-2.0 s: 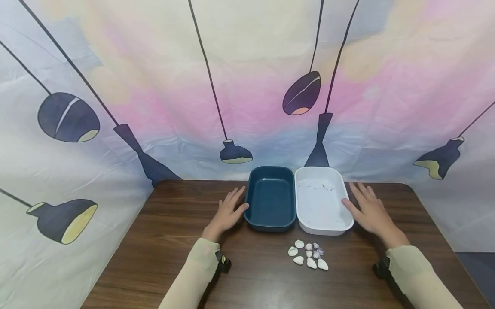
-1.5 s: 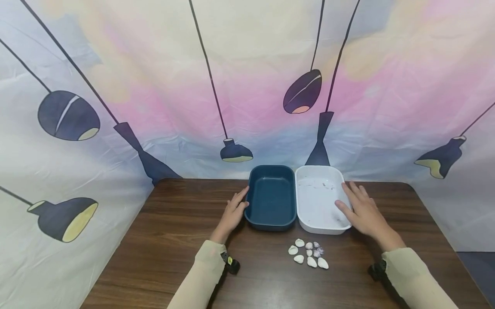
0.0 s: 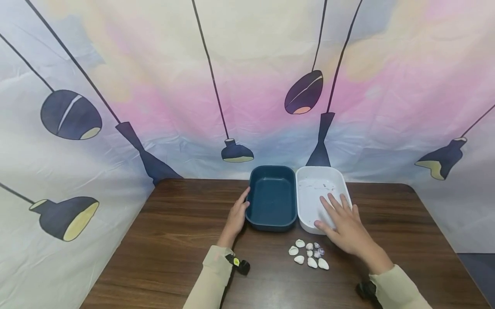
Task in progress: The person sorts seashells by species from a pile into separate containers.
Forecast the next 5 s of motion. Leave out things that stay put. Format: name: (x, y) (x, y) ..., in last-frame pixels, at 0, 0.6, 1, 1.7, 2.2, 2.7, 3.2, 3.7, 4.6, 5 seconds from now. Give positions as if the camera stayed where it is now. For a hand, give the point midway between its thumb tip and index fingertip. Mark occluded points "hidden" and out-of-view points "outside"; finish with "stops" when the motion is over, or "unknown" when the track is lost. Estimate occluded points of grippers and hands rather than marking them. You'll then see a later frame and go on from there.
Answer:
right hand: (314, 211) (301, 221) (293, 229) (286, 244) (288, 251) (290, 251) (290, 256) stops

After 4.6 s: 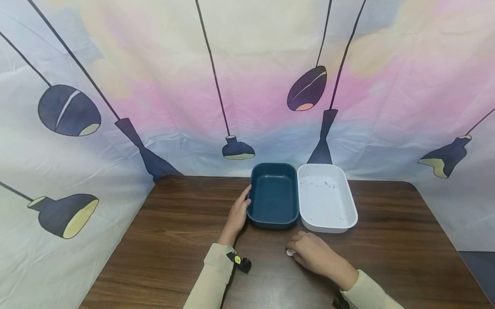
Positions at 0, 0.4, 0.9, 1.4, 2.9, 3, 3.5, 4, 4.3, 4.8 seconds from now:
white oval seashell: (291, 251) (291, 250) (293, 248) (287, 242) (272, 215) (272, 214) (269, 211) (267, 209) (266, 205) (266, 198)
right hand: (287, 255) (288, 253) (289, 251) (283, 246) (266, 220) (266, 219) (263, 215) (260, 213) stops

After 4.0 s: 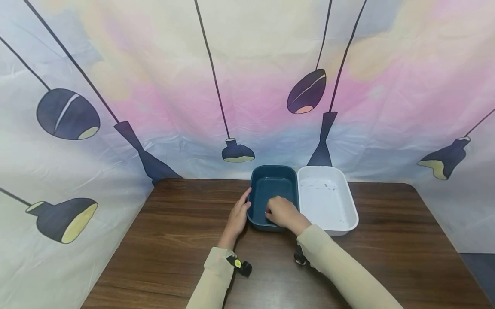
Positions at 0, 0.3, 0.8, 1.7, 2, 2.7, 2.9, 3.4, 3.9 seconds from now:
white oval seashell: (267, 212) (266, 208) (266, 201) (265, 195) stops
right hand: (260, 216) (260, 216) (259, 214) (261, 202) (266, 203) (276, 219) (279, 224) (283, 238) (291, 249)

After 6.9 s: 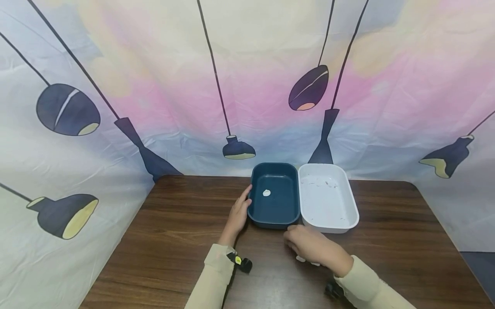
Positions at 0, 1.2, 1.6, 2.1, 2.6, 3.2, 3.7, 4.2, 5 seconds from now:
right hand: (282, 247) (276, 222) (271, 222) (269, 219) (266, 213) (265, 204) (265, 205) (270, 208) (281, 218)

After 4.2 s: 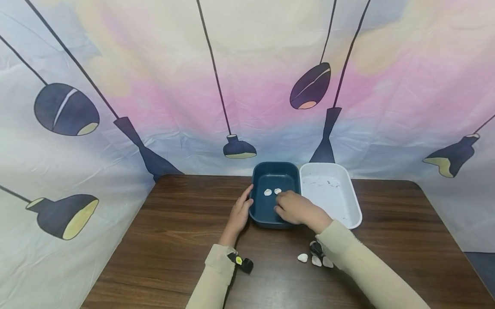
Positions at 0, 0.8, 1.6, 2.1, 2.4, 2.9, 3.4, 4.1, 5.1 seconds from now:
right hand: (271, 208) (282, 218) (290, 233) (299, 251) (296, 261) (290, 262) (286, 264) (283, 260) (283, 259)

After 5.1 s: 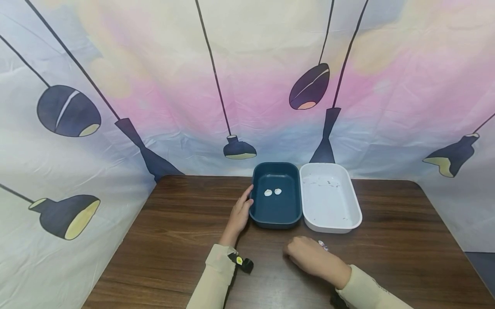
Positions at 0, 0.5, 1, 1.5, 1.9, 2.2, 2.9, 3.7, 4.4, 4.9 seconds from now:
right hand: (283, 259) (283, 253) (279, 238) (278, 229) (276, 225) (271, 224) (267, 220) (261, 205) (261, 204) (265, 210)

